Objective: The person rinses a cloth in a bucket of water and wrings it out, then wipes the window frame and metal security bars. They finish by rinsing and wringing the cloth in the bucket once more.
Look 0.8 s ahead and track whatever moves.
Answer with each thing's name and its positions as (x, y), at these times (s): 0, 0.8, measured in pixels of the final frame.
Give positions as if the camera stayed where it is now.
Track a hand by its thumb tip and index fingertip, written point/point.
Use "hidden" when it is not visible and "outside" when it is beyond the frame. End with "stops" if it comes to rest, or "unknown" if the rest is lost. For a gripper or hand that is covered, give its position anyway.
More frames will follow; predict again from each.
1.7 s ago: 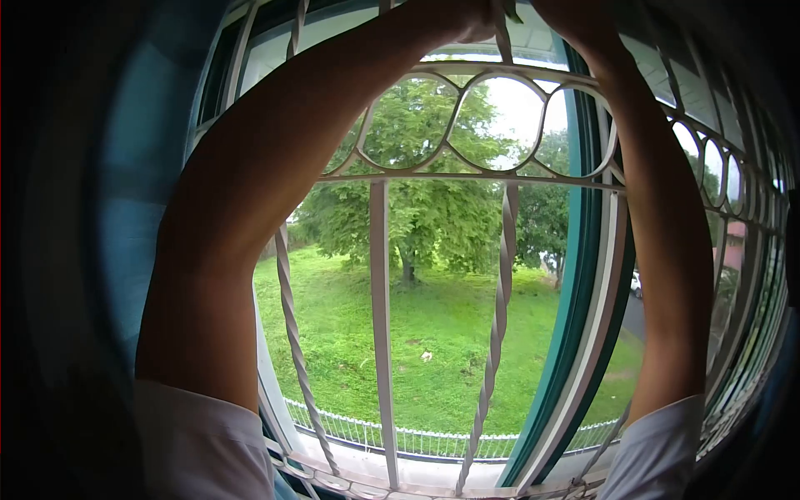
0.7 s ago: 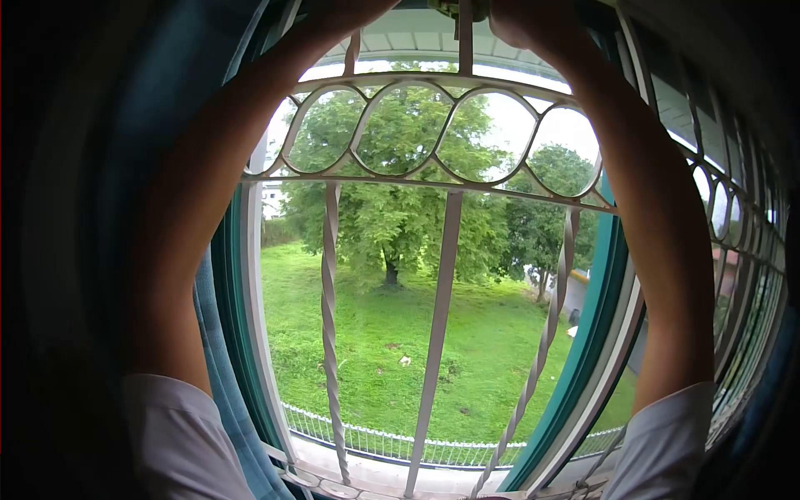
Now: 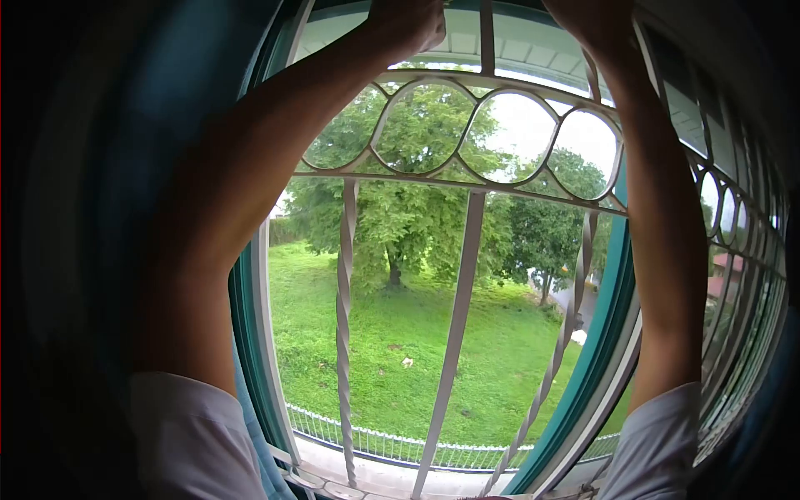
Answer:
green cloth: (469, 21) (458, 33)
right hand: outside (474, 19)/(464, 9)

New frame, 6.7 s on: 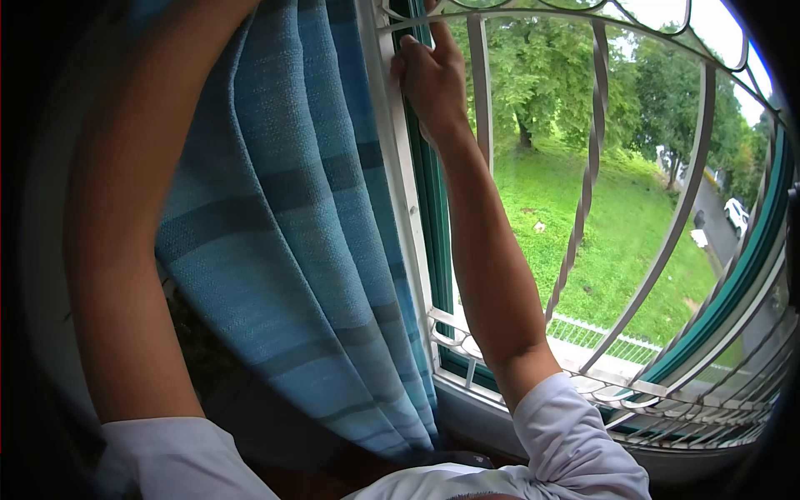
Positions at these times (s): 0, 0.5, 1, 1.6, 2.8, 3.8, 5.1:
green cloth: hidden hidden (443, 178) (444, 157) (453, 288) (458, 321) (445, 336)

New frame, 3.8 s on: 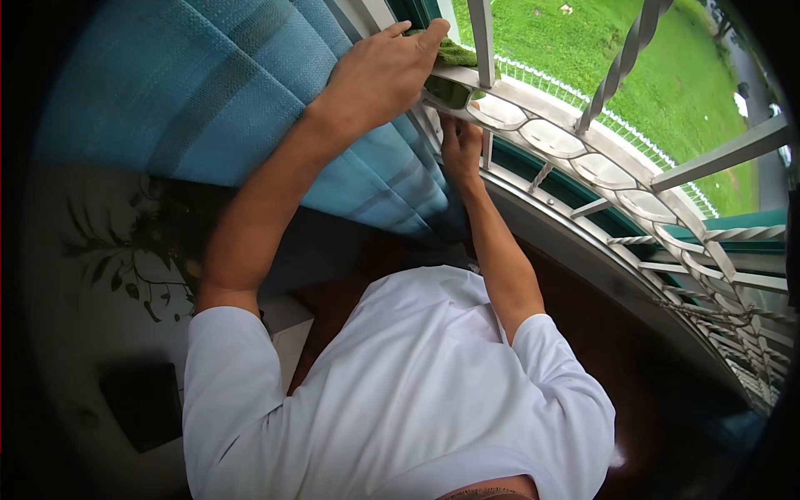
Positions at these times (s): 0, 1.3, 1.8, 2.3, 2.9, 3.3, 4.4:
green cloth: (452, 70) (448, 102) (452, 124) (464, 141) (475, 145) (491, 163) (496, 163)
left hand: (412, 50)/(448, 14) (408, 62)/(428, 47) (402, 62)/(439, 45) (408, 62)/(432, 45) (470, 153)/(469, 138) (477, 139)/(481, 132) (477, 140)/(491, 135)
right hand: (442, 113)/(438, 110) (437, 122)/(437, 125) (445, 131)/(448, 141) (443, 146)/(449, 154) (455, 180)/(459, 179) (514, 231)/(512, 226) (515, 195)/(510, 178)

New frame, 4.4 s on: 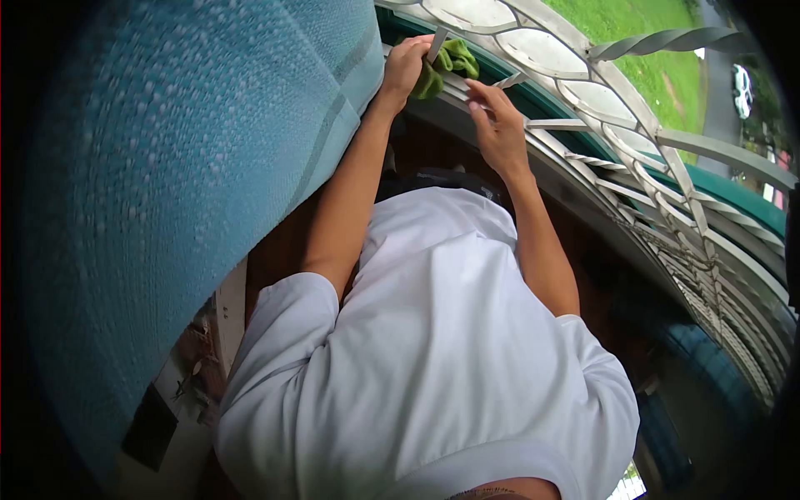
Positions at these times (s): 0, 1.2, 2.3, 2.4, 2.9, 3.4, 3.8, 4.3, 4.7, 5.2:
green cloth: (442, 66) (508, 90) (524, 102) (519, 103) (568, 135) (553, 127) (560, 136) (569, 142) (587, 157) (577, 158)
left hand: (420, 40)/(436, 35) (474, 60)/(508, 69) (417, 97)/(438, 96) (427, 102)/(446, 104) (473, 114)/(484, 121) (482, 138)/(492, 136) (547, 158)/(565, 134) (559, 160)/(578, 150) (564, 165)/(586, 151) (535, 161)/(551, 145)
right hand: (472, 106)/(466, 86) (580, 151)/(572, 133) (587, 136)/(568, 116) (577, 130)/(555, 112) (560, 143)/(587, 139) (549, 133)/(550, 120) (579, 203)/(576, 190) (585, 167)/(585, 152) (581, 186)/(593, 173) (586, 182)/(591, 177)

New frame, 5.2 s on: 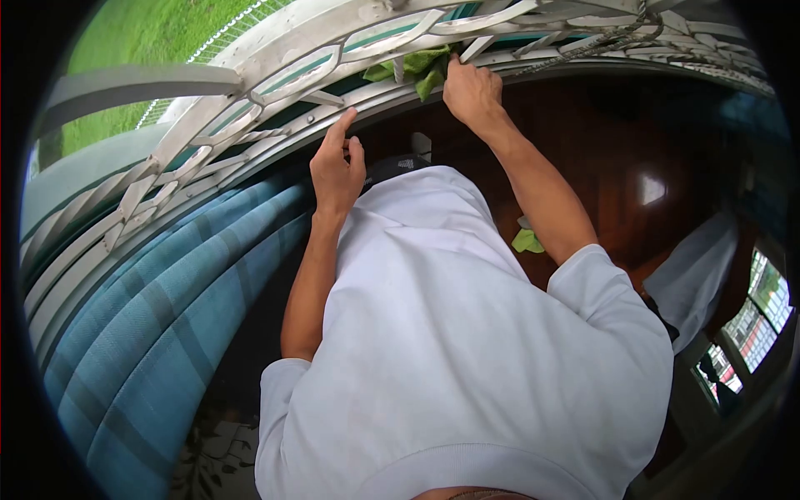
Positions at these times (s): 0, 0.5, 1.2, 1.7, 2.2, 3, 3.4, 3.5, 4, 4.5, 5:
green cloth: (418, 67) (420, 64) (436, 62) (419, 64) (386, 79) (401, 72) (384, 81) (380, 83) (388, 78) (381, 77) (359, 84)
left hand: (353, 136)/(350, 109) (330, 145)/(334, 121) (393, 75)/(416, 54) (381, 83)/(393, 61) (365, 130)/(372, 107) (286, 153)/(294, 133) (315, 111)/(326, 85) (322, 108)/(339, 83) (312, 112)/(326, 89) (277, 148)/(281, 128) (227, 186)/(232, 174)
right hand: (449, 77)/(453, 65) (453, 78)/(458, 71) (449, 135)/(442, 108) (500, 110)/(493, 97) (407, 122)/(386, 90) (370, 95)/(362, 79) (360, 111)/(346, 82) (383, 119)/(372, 89) (377, 114)/(358, 80) (370, 108)/(349, 83) (324, 144)/(317, 107)

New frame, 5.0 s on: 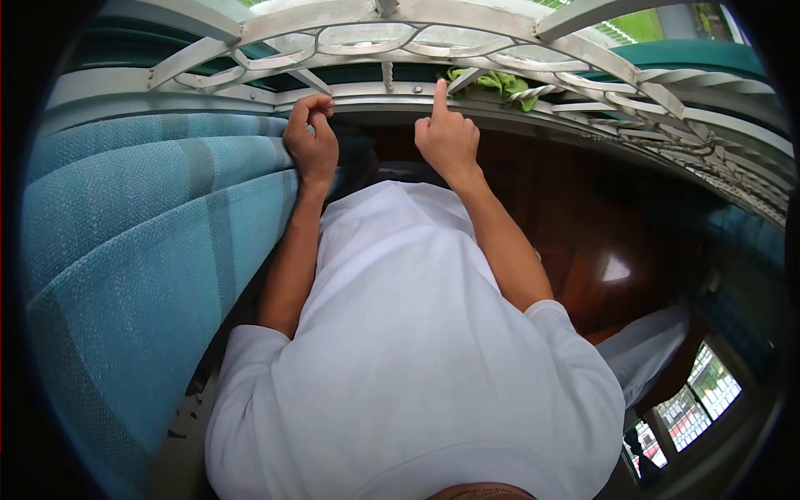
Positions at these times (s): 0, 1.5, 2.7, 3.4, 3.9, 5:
green cloth: (492, 85) (425, 76) (358, 75) (325, 82) (333, 82) (407, 78)
left hand: (314, 106)/(328, 96) (348, 109)/(367, 80) (299, 105)/(309, 78) (283, 106)/(282, 88) (292, 102)/(285, 98) (364, 105)/(372, 73)
right hand: (432, 117)/(441, 83) (396, 102)/(379, 72) (353, 124)/(340, 88) (422, 143)/(411, 118) (457, 143)/(447, 124) (441, 123)/(449, 81)

